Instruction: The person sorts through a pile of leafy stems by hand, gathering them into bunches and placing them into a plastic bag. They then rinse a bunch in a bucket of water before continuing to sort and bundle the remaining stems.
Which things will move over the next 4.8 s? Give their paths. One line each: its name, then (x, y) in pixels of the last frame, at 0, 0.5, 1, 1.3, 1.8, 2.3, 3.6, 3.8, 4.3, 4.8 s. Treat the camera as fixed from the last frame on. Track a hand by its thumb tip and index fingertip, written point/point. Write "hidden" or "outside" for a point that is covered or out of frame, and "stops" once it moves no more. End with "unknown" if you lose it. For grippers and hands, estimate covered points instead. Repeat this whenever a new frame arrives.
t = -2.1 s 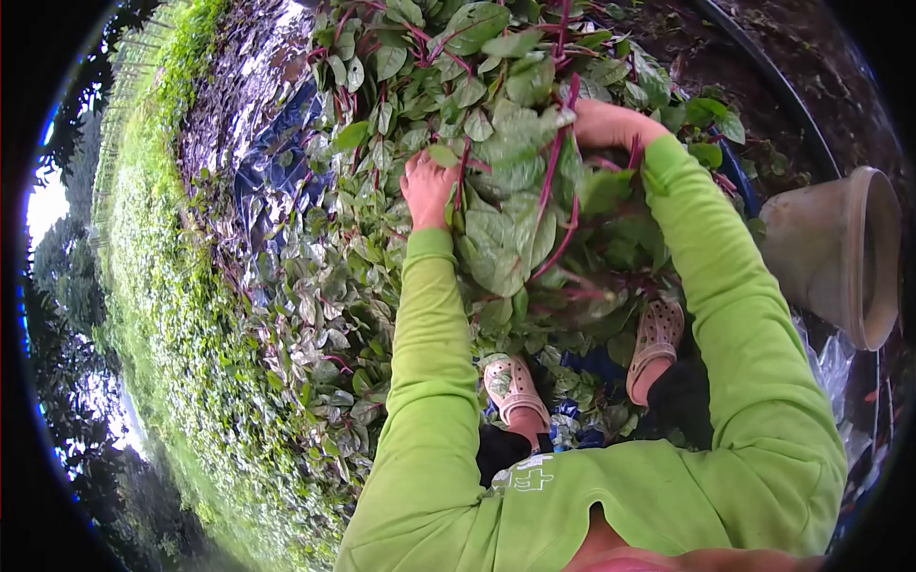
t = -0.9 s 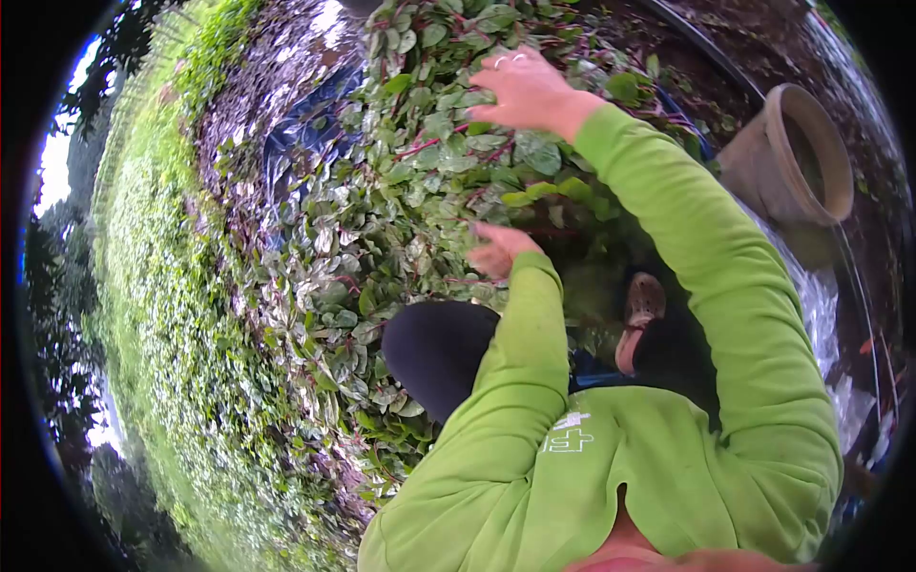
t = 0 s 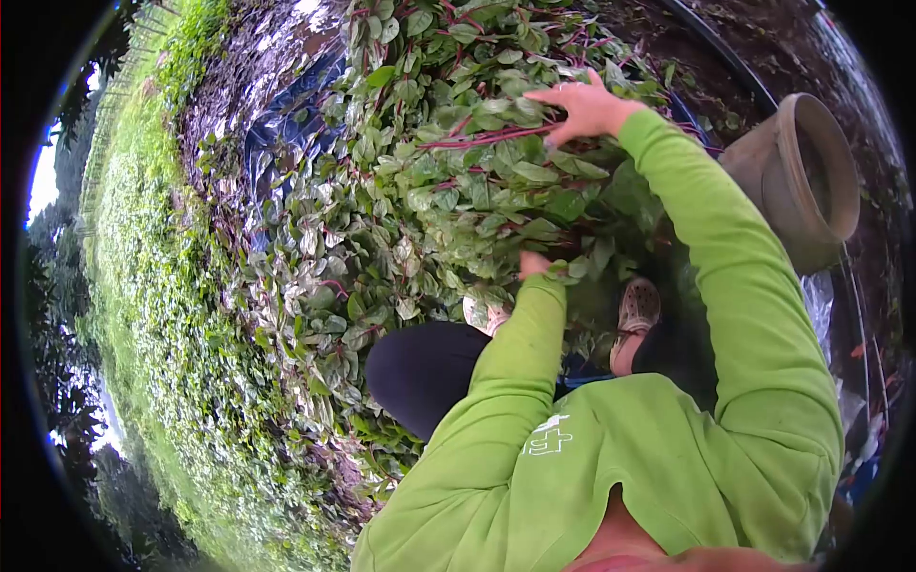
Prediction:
large clump of leafy red stems: (530, 179) (575, 156) stops
bunch of leafy red stems: hidden hidden hidden hidden (606, 266) (619, 284) (655, 282) (646, 278) (636, 270) (637, 267)
left hand: (517, 236)/(534, 226) (493, 179)/(481, 162) (499, 141)/(502, 126) (539, 160)/(547, 144) (483, 149)/(482, 139) (574, 206)/(567, 198) (620, 169)/(614, 116) (588, 154)/(582, 133) (614, 225)/(625, 217) (593, 152)/(588, 139)
right hand: (553, 146)/(530, 95) (677, 104)/(666, 89) (711, 172)/(711, 144) (713, 205)/(711, 179) (621, 267)/(619, 260) (629, 275)/(630, 270) (669, 281)/(664, 272) (661, 274)/(657, 265) (656, 261)/(653, 252) (656, 259)/(654, 253)

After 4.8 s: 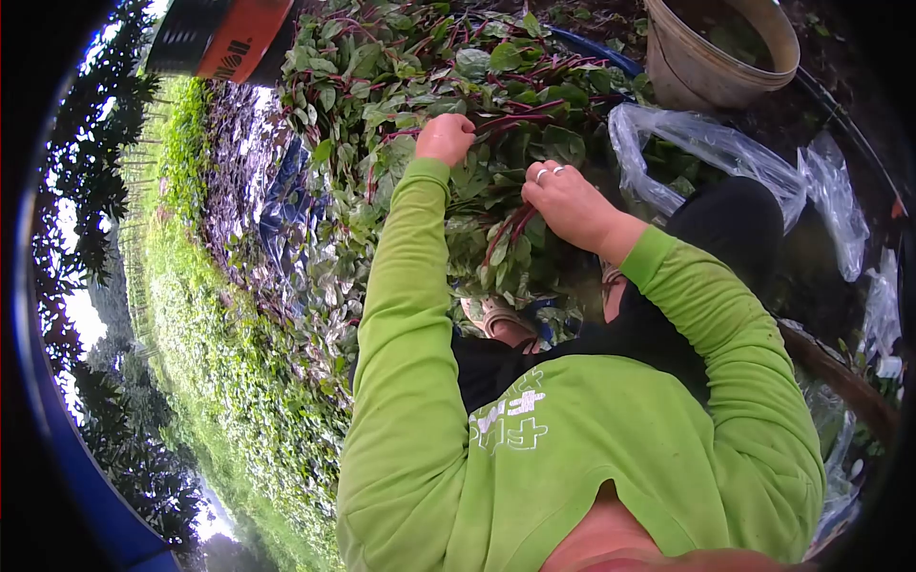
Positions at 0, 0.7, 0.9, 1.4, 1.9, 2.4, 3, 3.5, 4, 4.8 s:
bunch of leafy red stems: (524, 217) (510, 242) (510, 241) (512, 259) (524, 260) (535, 300) (534, 265) (521, 269) (528, 315) (504, 253)
left hand: (470, 136)/(467, 127) (457, 216)/(452, 195) (387, 230)/(383, 207) (472, 188)/(468, 179) (502, 255)/(511, 241) (525, 194)/(530, 185) (446, 204)/(452, 189) (436, 259)/(445, 250) (552, 208)/(557, 198) (489, 218)/(487, 183)
right hand: (541, 202)/(537, 197) (524, 235)/(514, 228) (528, 231)/(519, 224) (531, 250)/(516, 244) (541, 248)/(532, 243) (542, 292)/(533, 284) (550, 258)/(544, 249) (537, 262)/(530, 254) (531, 317)/(522, 301) (515, 239)/(507, 228)

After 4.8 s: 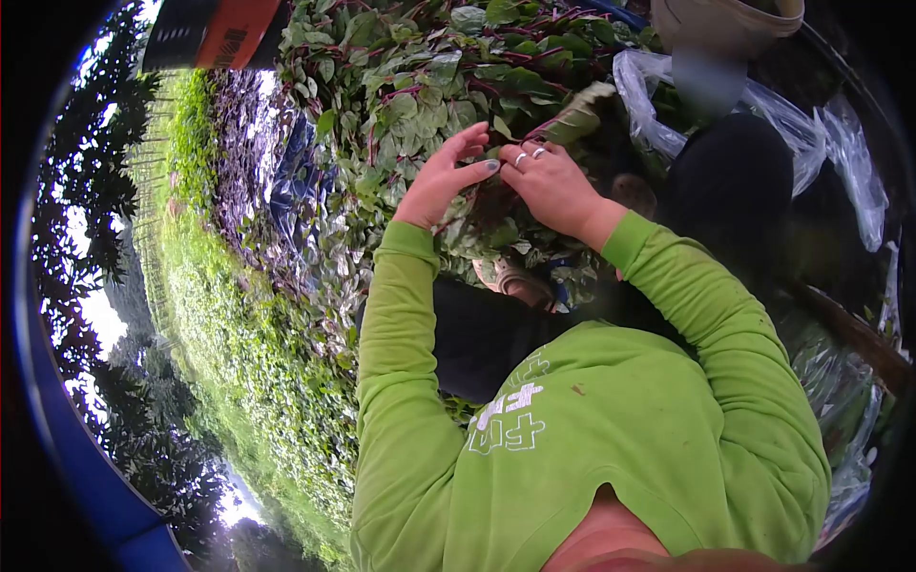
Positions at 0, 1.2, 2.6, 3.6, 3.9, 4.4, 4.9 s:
bunch of leafy red stems: (508, 200) (500, 151) (531, 137) (522, 156) (527, 153) (520, 155) (523, 166)
left hand: (489, 163)/(486, 129) (512, 168)/(496, 148) (438, 117)/(448, 102) (438, 108)/(429, 99) (289, 163)/(284, 155) (466, 95)/(472, 84) (458, 112)/(464, 100)
right hand: (518, 185)/(509, 175) (519, 132)/(506, 125) (541, 119)/(542, 114) (538, 138)/(527, 137) (551, 135)/(542, 133) (535, 134)/(531, 133) (544, 141)/(538, 142)

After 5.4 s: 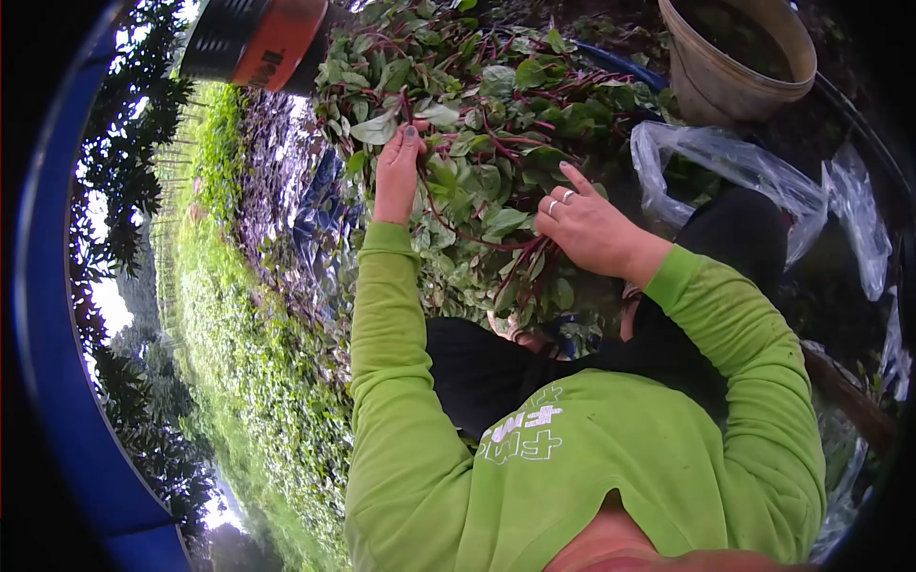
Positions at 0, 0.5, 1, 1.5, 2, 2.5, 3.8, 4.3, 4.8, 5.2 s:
bunch of leafy red stems: (538, 247) (536, 267) (542, 256) (543, 264) (517, 254) (512, 266) (573, 258) (558, 273) (576, 268) (561, 254)
left hand: (411, 130)/(425, 126) (428, 184)/(434, 180) (493, 124)/(481, 130) (408, 169)/(414, 160) (472, 214)/(486, 210) (488, 221)/(499, 222) (557, 223)/(559, 210) (505, 181)/(516, 185) (557, 150)/(560, 151) (523, 210)/(530, 197)
right hand: (558, 230)/(551, 226) (546, 253)/(544, 245) (550, 239)/(549, 235) (555, 249)/(550, 246) (523, 239)/(518, 233) (513, 247)/(516, 242) (584, 242)/(586, 234) (560, 259)/(561, 253) (584, 252)/(581, 245) (575, 231)/(554, 210)

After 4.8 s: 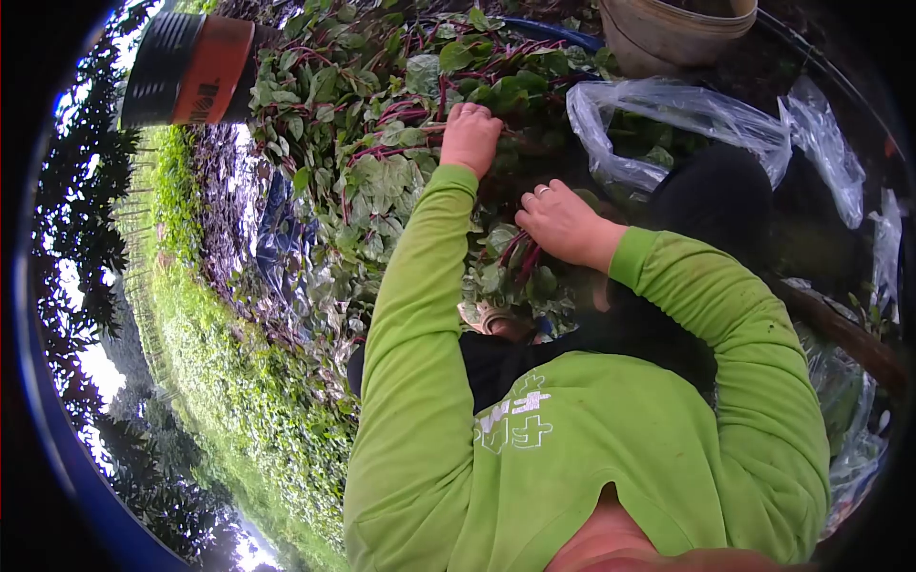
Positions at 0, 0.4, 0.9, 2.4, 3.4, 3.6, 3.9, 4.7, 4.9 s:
bunch of leafy red stems: (530, 246) (508, 235) (521, 258) (488, 278) (491, 281) (492, 285) (487, 291) (466, 277) (462, 285)
left hand: (491, 129)/(496, 129) (463, 196)/(468, 182) (532, 272)/(504, 248) (467, 246)/(477, 234) (326, 240)/(329, 238) (321, 259)/(326, 251) (311, 264)/(307, 262) (432, 240)/(439, 242) (372, 263)/(370, 254)
right hand: (536, 228)/(531, 221) (519, 208)/(493, 191) (527, 239)/(518, 231) (489, 256)/(485, 250) (490, 260)/(484, 254) (491, 261)/(485, 256) (486, 270)/(480, 263) (455, 266)/(453, 257) (461, 271)/(459, 267)

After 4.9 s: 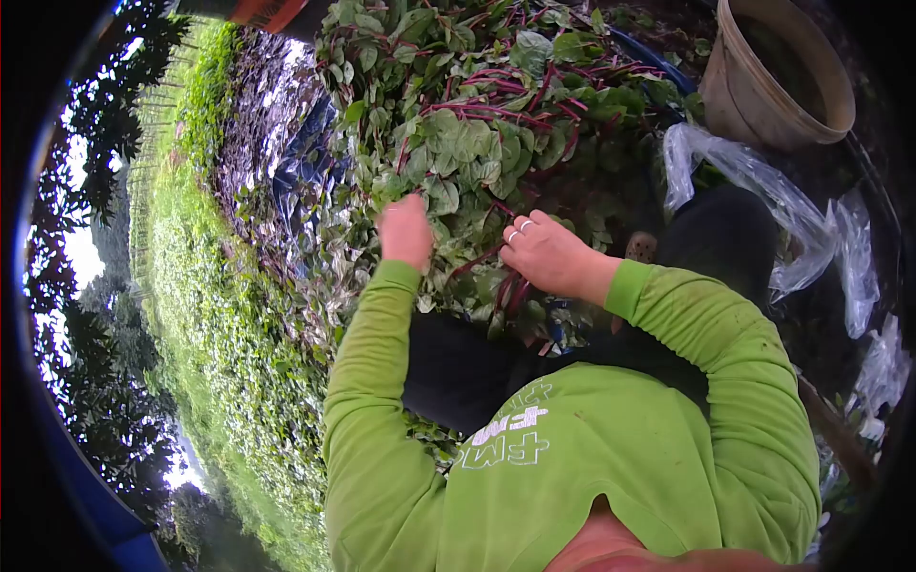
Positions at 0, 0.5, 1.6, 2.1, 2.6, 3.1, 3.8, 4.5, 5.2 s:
bunch of leafy red stems: (518, 276) (535, 255) (532, 248) (546, 264) (532, 262) (513, 277) (551, 307) (547, 315) (527, 290)
left hand: (417, 222)/(418, 212) (473, 116)/(486, 108) (502, 212)/(504, 170) (535, 267)/(542, 204) (440, 168)/(440, 153) (483, 232)/(487, 221) (500, 217)/(501, 209) (511, 274)/(526, 266) (483, 176)/(493, 162)
right hand: (522, 262)/(520, 257) (539, 241)/(535, 233) (542, 225)/(525, 204) (563, 260)/(538, 221) (550, 248)/(542, 244) (527, 260)/(522, 253) (572, 299)/(563, 291) (565, 302)/(560, 297) (547, 274)/(540, 270)

